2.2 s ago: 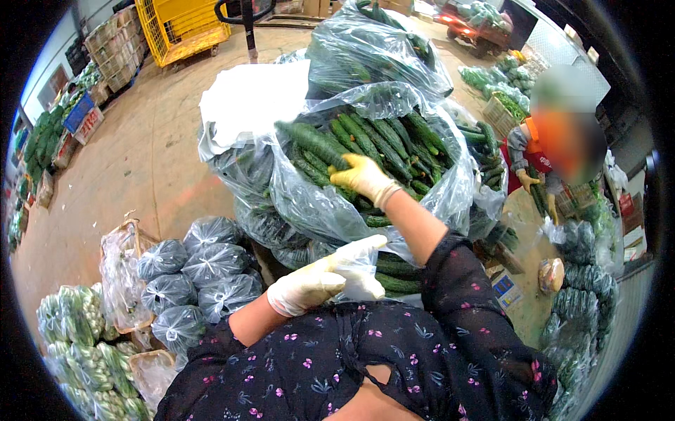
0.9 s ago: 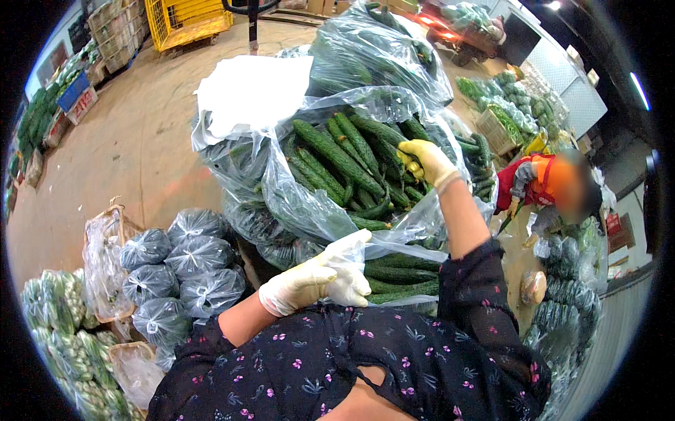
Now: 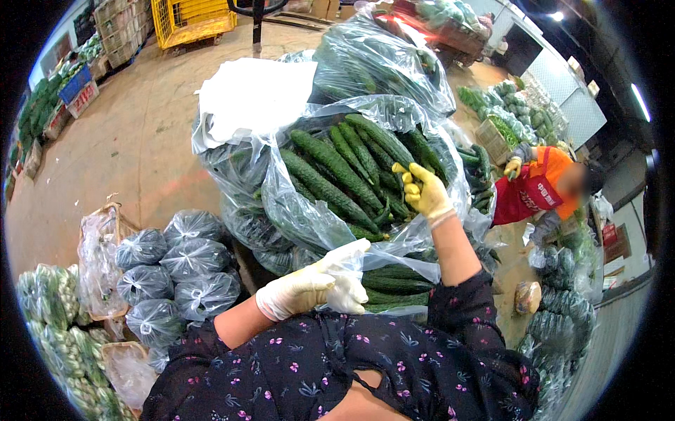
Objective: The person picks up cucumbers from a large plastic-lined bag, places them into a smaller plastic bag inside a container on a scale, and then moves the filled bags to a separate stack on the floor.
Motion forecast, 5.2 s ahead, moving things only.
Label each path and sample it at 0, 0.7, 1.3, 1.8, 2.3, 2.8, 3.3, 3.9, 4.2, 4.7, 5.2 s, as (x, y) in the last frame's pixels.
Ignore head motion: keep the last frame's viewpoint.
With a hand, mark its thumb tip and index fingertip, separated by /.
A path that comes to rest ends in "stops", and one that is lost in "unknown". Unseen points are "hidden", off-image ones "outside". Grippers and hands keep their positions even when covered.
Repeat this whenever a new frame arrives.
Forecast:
small translucent plastic bag of cucumbers: (388, 284) (395, 285) (400, 286) (418, 296) (418, 306) (407, 301) (435, 320) (469, 318) (412, 299) (429, 302) (433, 303)
bumpy green cucumber: (380, 140) (364, 156) (364, 156) hidden hidden hidden hidden hidden hidden hidden hidden
bunch of three green cucumbers: hidden (394, 151) (395, 160) (437, 216) (464, 297) (452, 300) (458, 309) (427, 285) (395, 282) (441, 297) (379, 298)
left hand: (332, 282)/(365, 248) (335, 281)/(367, 247) (339, 285)/(370, 248) (344, 278)/(373, 239) (357, 297)/(376, 244) (332, 277)/(354, 238) (393, 348)/(391, 265) (445, 339)/(439, 261) (335, 257)/(359, 230) (379, 271)/(396, 234) (393, 290)/(409, 251)
right hand: (411, 164)/(397, 168) (399, 170)/(405, 155) (405, 174)/(405, 153) (467, 239)/(455, 217) (511, 324)/(484, 290) (506, 327)/(472, 294) (489, 324)/(471, 306) (415, 293)/(411, 266) (424, 303)/(422, 284) (486, 277)/(511, 246) (396, 299)/(392, 271)

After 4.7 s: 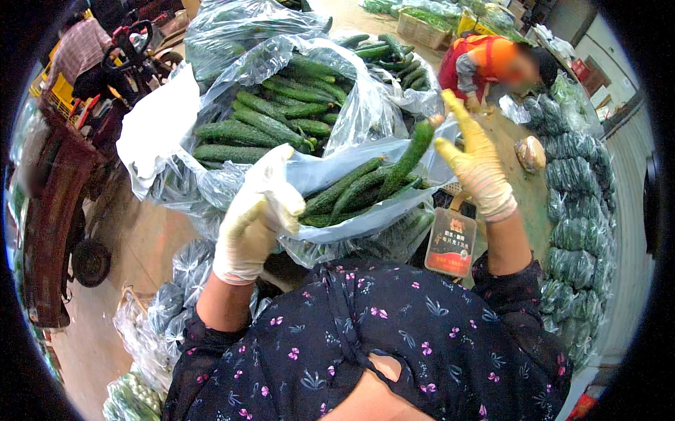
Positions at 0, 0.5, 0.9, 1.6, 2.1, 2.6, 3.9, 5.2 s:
small translucent plastic bag of cucumbers: (359, 197) (358, 196) (342, 197) (324, 196) (333, 195) (322, 198) (323, 199) (362, 194)
bunch of three green cucumbers: (369, 185) (348, 221) (343, 197) hidden hidden hidden hidden hidden
long dark green cucumber: hidden hidden hidden (295, 95) (292, 96) (333, 117) (315, 198) hidden
long curved green cucumber: hidden hidden hidden hidden hidden hidden (294, 94) (360, 185)
left hand: (261, 193)/(290, 152) (285, 203)/(311, 160) (258, 199)/(276, 162) (276, 223)/(298, 174) (274, 220)/(291, 175) (246, 199)/(280, 161) (242, 216)/(281, 175) (261, 254)/(302, 199)
right hand: (436, 142)/(443, 97) (365, 213)/(345, 189) (398, 182)/(397, 169) (309, 122)/(289, 105) (313, 102)/(308, 95) (347, 181)/(327, 160) (316, 95)/(316, 104) (439, 154)/(434, 142)

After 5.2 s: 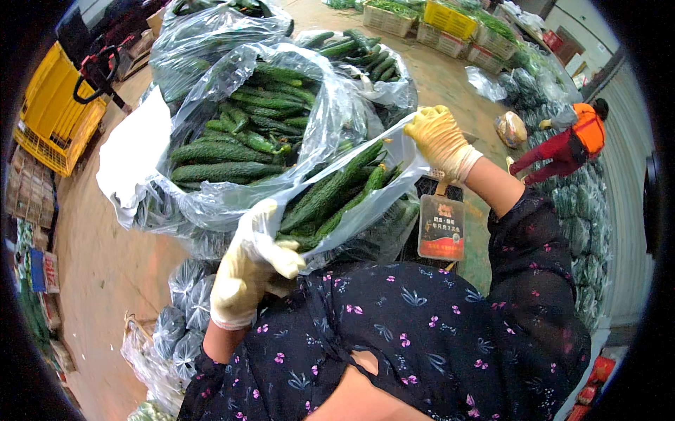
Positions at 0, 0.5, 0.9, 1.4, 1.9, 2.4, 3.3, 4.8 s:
small translucent plastic bag of cucumbers: (340, 197) (375, 189) (487, 180) (494, 219) (454, 226) (452, 223) (467, 224) (369, 204)
long curved green cucumber: (335, 187) (388, 175) (492, 171) (499, 212) hidden hidden hidden hidden
left hand: (243, 275)/(278, 211) (288, 137)/(323, 129) (339, 42)/(332, 67) (466, 167)/(470, 180) (434, 208)/(432, 207) (434, 206)/(420, 203) (449, 215)/(450, 221) (362, 245)/(384, 224)
right hand: (415, 143)/(407, 132) (407, 122)/(400, 117) (545, 123)/(528, 108) (531, 208)/(529, 200) (477, 231)/(484, 223) (473, 242)/(489, 235) (498, 230)/(498, 223) (440, 212)/(402, 187)

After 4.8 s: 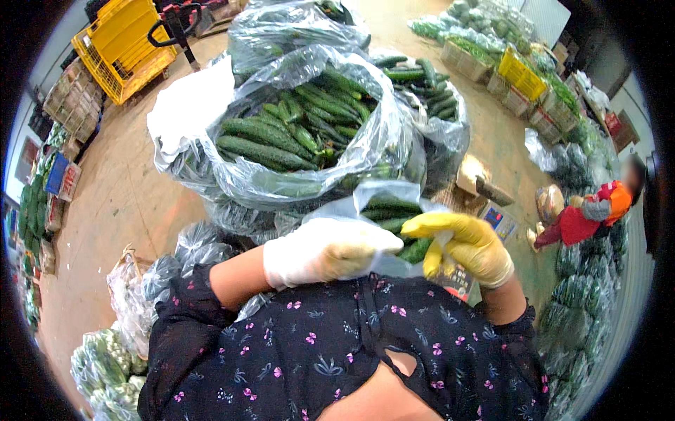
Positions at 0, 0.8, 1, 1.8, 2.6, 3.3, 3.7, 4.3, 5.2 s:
small translucent plastic bag of cucumbers: (385, 226) (402, 229) (390, 230) (409, 237) (395, 233) (391, 236) (369, 237) (327, 293) (219, 378)
left hand: (365, 261)/(392, 249) (381, 235)/(386, 225) (340, 220)/(346, 219) (357, 221)/(366, 222) (357, 196)/(356, 188) (344, 199)/(341, 194) (393, 243)/(385, 212) (348, 271)/(344, 268) (211, 371)/(212, 372)
right hand: (446, 256)/(420, 221) (417, 247)/(396, 219) (408, 250)/(402, 228) (405, 217)/(391, 218) (369, 242)/(361, 237) (395, 265)/(393, 252) (408, 262)/(401, 244) (392, 265)/(374, 260) (310, 270)/(306, 271)

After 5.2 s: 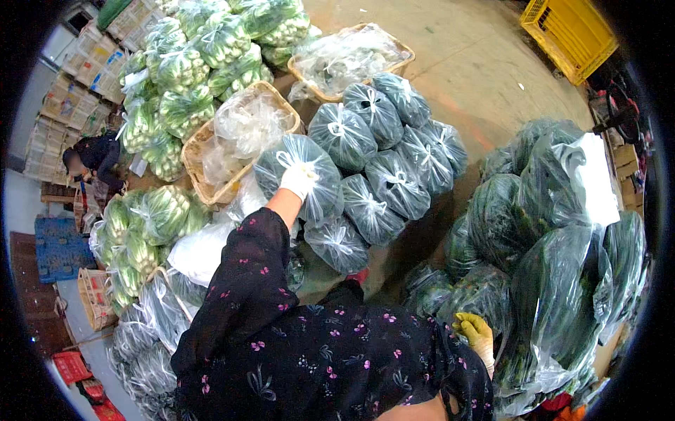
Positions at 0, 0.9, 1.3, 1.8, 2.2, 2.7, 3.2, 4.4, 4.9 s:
small translucent plastic bag of cucumbers: (298, 177) (312, 163) (317, 163) stops
empty translucent white plastic bag: hidden hidden hidden (589, 176) (589, 176) (589, 176) (585, 174) (599, 268) (549, 329)
left hand: (302, 163)/(302, 164) (299, 170)/(295, 174) (317, 183)/(308, 180) (419, 254)/(417, 257) (536, 198)/(531, 199) (590, 169)/(588, 158) (578, 180)/(576, 172) (574, 193)/(583, 184) (545, 340)/(538, 341)
right hand: (464, 323)/(460, 316) (438, 316)/(435, 313) (431, 317)/(427, 313) (443, 342)/(439, 339) (459, 385)/(453, 381) (464, 395)/(461, 392) (489, 377)/(486, 375) (607, 290)/(602, 295) (522, 369)/(531, 365)

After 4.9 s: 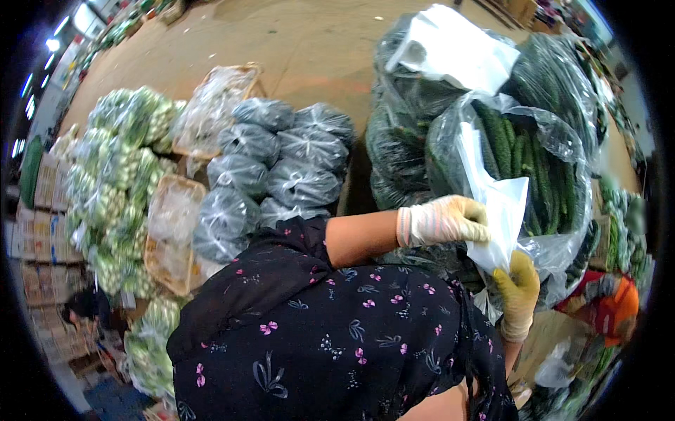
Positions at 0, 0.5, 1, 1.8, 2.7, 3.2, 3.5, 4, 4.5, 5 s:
empty translucent white plastic bag: (496, 216) (473, 228) (481, 272) (495, 311) (481, 282) (469, 275) (456, 272) (489, 288) (492, 272) (491, 271)
left hand: (487, 235)/(485, 238) (469, 292)/(475, 279) (426, 233)/(424, 240) (465, 277)/(463, 269) (471, 247)/(468, 256) (476, 253)/(479, 245) (438, 217)/(456, 215) (467, 257)/(459, 265) (477, 215)/(486, 229) (467, 205)/(476, 225)
right hand: (494, 273)/(503, 263) (474, 305)/(481, 288) (526, 308)/(525, 311) (527, 333)/(538, 319) (490, 252)/(504, 218) (468, 287)/(471, 281) (486, 272)/(488, 263) (521, 283)/(534, 265) (577, 192)/(584, 184) (554, 187)/(579, 180)

